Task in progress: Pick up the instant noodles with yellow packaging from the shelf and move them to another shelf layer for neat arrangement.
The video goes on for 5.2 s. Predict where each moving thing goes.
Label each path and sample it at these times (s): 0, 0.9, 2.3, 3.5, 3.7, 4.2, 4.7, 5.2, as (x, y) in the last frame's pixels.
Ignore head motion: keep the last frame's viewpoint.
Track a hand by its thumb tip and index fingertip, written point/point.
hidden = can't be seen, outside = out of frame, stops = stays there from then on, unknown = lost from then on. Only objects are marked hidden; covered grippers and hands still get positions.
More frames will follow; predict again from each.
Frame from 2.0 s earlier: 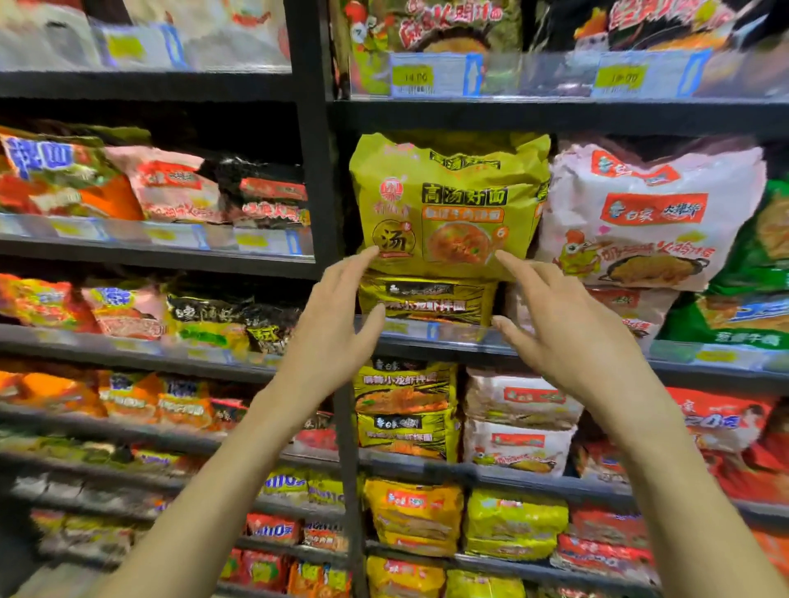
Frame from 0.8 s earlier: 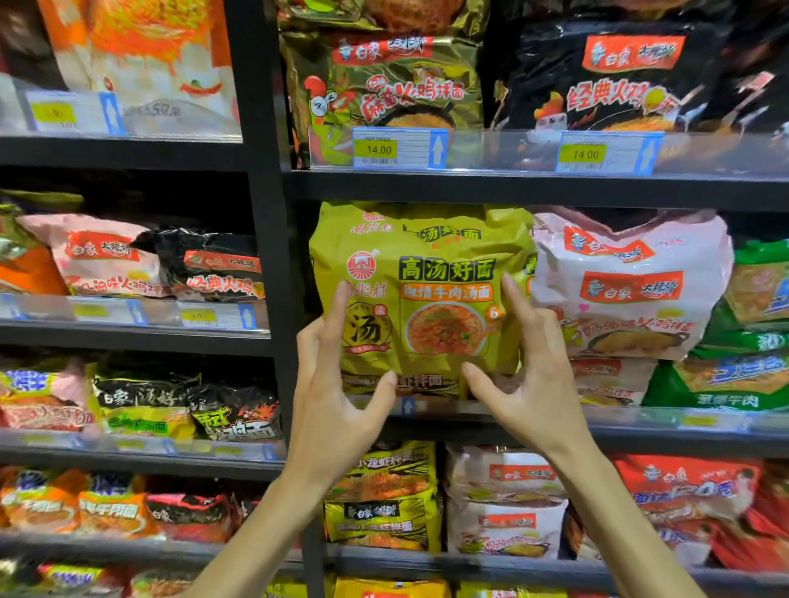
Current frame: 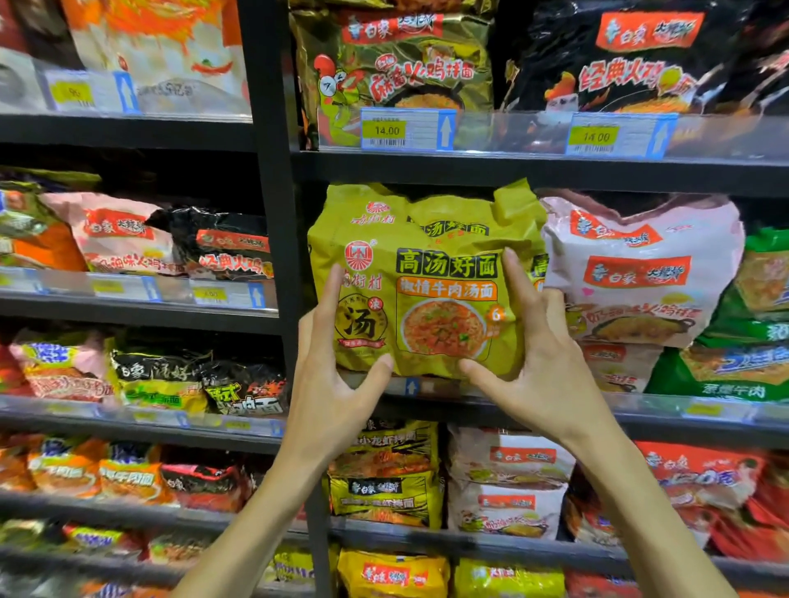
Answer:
yellow beef soup noodle multipack: (425, 284) (435, 303) outside hidden hidden outside outside outside
left hand: (388, 354)/(337, 266) (385, 368)/(333, 277) outside unknown
right hand: (461, 364)/(511, 251) (475, 392)/(534, 280) unknown

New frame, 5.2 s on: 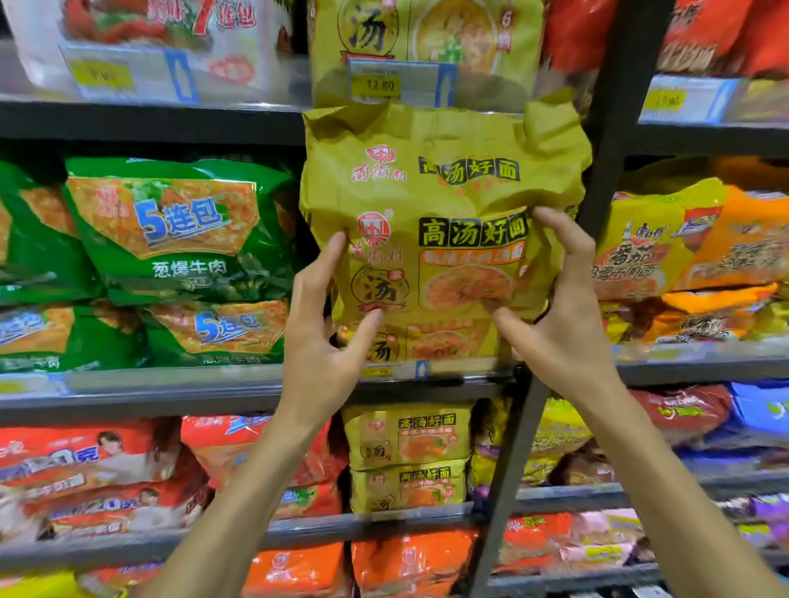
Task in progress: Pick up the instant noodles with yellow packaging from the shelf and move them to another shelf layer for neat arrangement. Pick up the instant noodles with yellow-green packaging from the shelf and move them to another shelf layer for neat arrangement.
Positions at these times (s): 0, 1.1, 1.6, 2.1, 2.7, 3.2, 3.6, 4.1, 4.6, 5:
yellow beef soup noodle multipack: (441, 219) (422, 229) (429, 227) (422, 231) stops
left hand: (373, 310)/(336, 233) (375, 278)/(343, 211) (369, 280)/(335, 216) (364, 293)/(334, 223) (364, 319)/(341, 254) (350, 384)/(346, 328) (302, 449)/(286, 379) outside unknown
right hand: (496, 310)/(531, 215) (461, 272)/(490, 193) (469, 270)/(501, 195) (467, 292)/(501, 199) (488, 313)/(504, 237) (474, 395)/(468, 322) (447, 457)/(433, 361) outside/(349, 593) unknown

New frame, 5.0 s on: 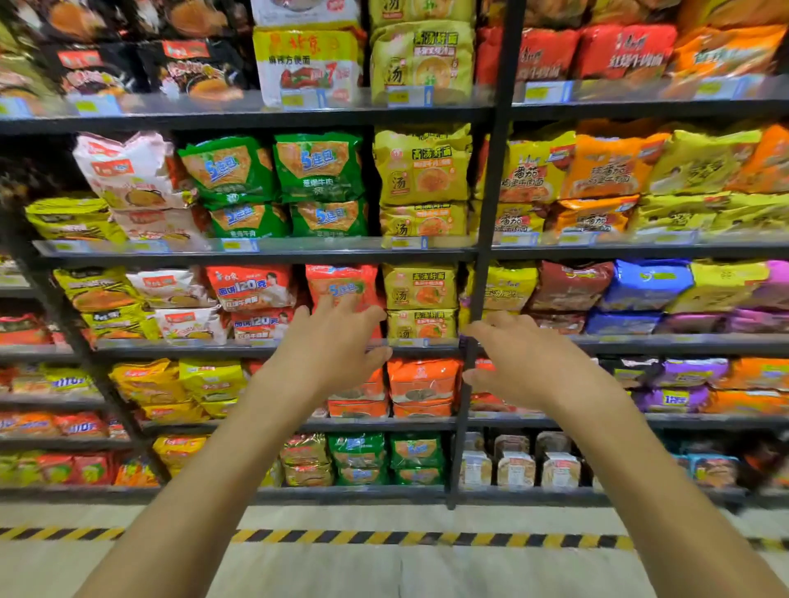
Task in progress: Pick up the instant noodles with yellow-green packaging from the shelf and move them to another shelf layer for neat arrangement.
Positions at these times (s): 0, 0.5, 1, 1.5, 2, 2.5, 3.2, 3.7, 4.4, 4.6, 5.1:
yellow-green crayfish noodle multipack: (730, 11) (730, 11) (730, 11) (730, 11) (730, 11) (730, 11) (730, 11) outside outside outside outside
left hand: (389, 345)/(379, 310) (573, 336)/(549, 295) (727, 284)/(690, 241) (749, 210)/(727, 176) (737, 119)/(721, 93) (731, 73)/(714, 59) (737, 17)/outside (733, 22)/outside (766, 15)/outside (767, 12)/outside (776, 43)/outside
right hand: (462, 369)/(462, 323) (662, 376)/(652, 325) outside outside outside outside outside (769, 15)/outside (781, 24)/outside (783, 26)/outside outside

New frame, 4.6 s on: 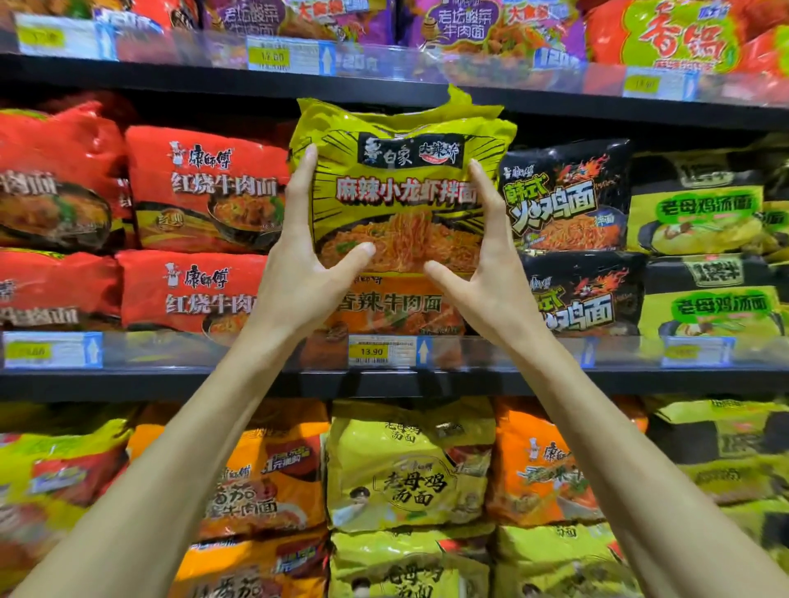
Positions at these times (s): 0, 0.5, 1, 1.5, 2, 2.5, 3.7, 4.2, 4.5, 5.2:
yellow-green crayfish noodle multipack: (401, 191) (414, 216) (282, 342) hidden hidden hidden hidden hidden hidden outside
left hand: (372, 241)/(312, 143) (363, 295)/(303, 170) (133, 523)/outside unknown
right hand: (429, 264)/(474, 167) (462, 300)/(520, 183) (356, 500)/(401, 330) unknown

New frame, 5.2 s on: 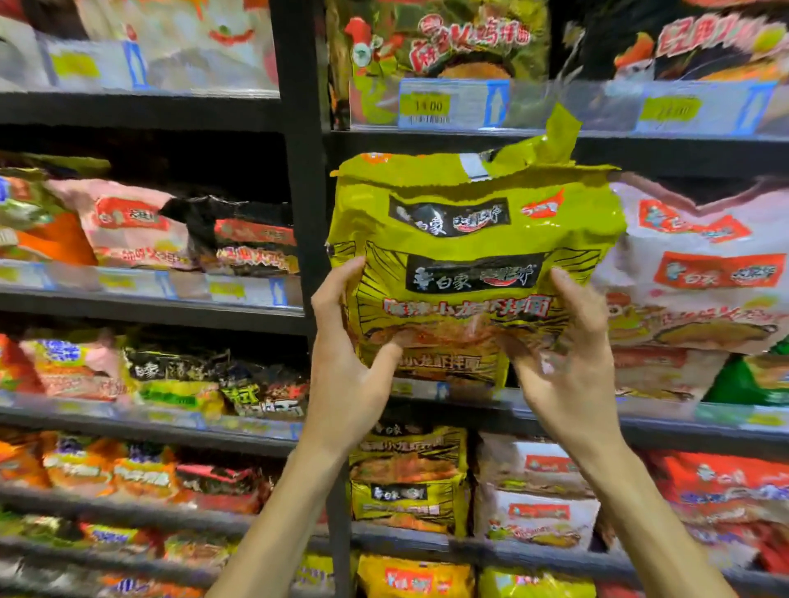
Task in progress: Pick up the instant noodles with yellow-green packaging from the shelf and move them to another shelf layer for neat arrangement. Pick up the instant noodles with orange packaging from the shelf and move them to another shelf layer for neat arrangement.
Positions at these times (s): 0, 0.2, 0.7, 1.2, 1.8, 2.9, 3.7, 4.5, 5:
yellow-green crayfish noodle multipack: (471, 256) (465, 253) (462, 251) (453, 253) (456, 253) (449, 262) (449, 262) hidden hidden
left hand: (396, 334)/(356, 258) (393, 337)/(359, 262) (393, 331)/(368, 272) (402, 300)/(372, 235) (408, 306)/(371, 238) (422, 375)/(409, 303) outside/(754, 593) unknown
right hand: (506, 346)/(553, 275) (498, 337)/(536, 283) (493, 334)/(530, 293) (492, 320)/(526, 260) (489, 320)/(528, 262) (524, 375)/(537, 311) outside unknown

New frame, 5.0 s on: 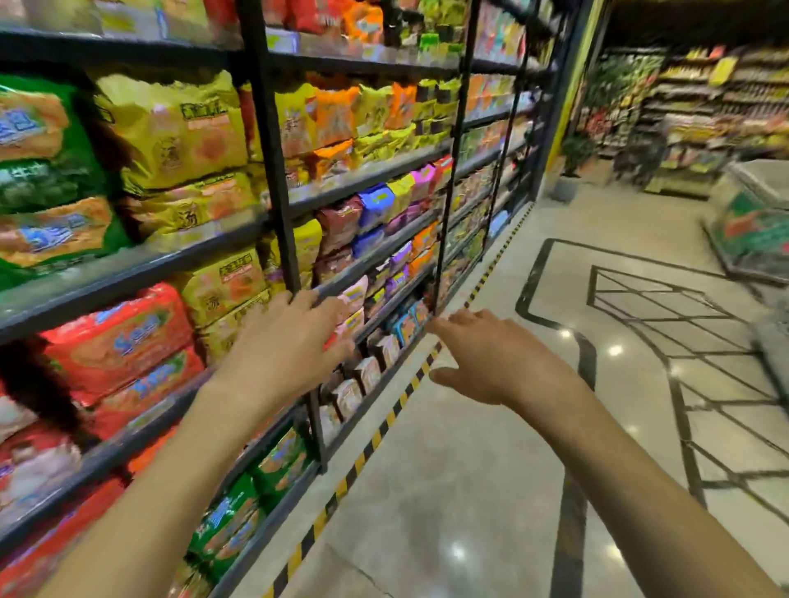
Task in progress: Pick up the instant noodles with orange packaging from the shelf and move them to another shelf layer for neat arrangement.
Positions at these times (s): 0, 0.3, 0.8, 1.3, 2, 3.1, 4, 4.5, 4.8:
left hand: (356, 337)/(344, 297) (418, 289)/(405, 259) (472, 222)/(452, 207) (460, 195)/(445, 183) (446, 157)/(434, 147) (410, 120)/(400, 108) (407, 121)/(398, 94) (411, 127)/(408, 99) (412, 127)/(409, 96)
right hand: (428, 367)/(427, 323) (478, 322)/(475, 291) (516, 235)/(507, 214) (496, 205)/(487, 190) (470, 167)/(463, 156) (426, 127)/(419, 117) (410, 124)/(414, 98) (418, 123)/(423, 99) (418, 125)/(428, 96)

